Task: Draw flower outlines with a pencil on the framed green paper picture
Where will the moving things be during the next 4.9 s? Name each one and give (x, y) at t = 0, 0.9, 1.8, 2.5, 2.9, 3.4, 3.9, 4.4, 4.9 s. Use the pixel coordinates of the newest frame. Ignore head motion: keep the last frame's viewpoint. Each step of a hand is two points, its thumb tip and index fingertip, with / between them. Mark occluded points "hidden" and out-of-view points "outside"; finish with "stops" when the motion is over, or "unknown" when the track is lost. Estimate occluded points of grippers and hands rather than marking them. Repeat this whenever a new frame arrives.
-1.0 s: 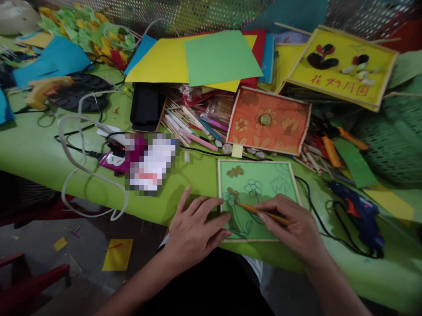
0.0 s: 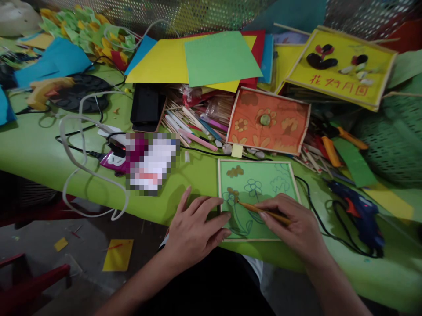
yellow-orange pencil: (264, 212) (265, 212) (267, 211) (266, 201) (254, 207) stops
right hand: (261, 211)/(257, 211) (262, 211)/(258, 210) (264, 210)/(259, 209) (262, 203)/(259, 197) (249, 207)/(247, 204) (246, 206)/(243, 204) (247, 205)/(243, 204) (250, 205)/(248, 205) (250, 206)/(247, 204)

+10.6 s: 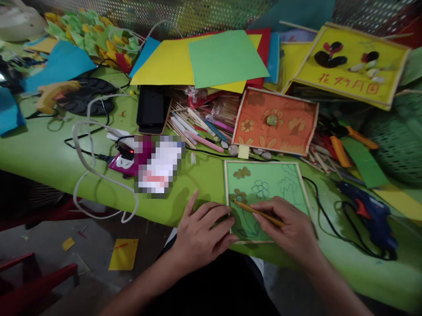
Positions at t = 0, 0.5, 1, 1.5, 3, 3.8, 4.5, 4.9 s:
yellow-orange pencil: (258, 212) (261, 211) (260, 213) (262, 212) (263, 212) stops

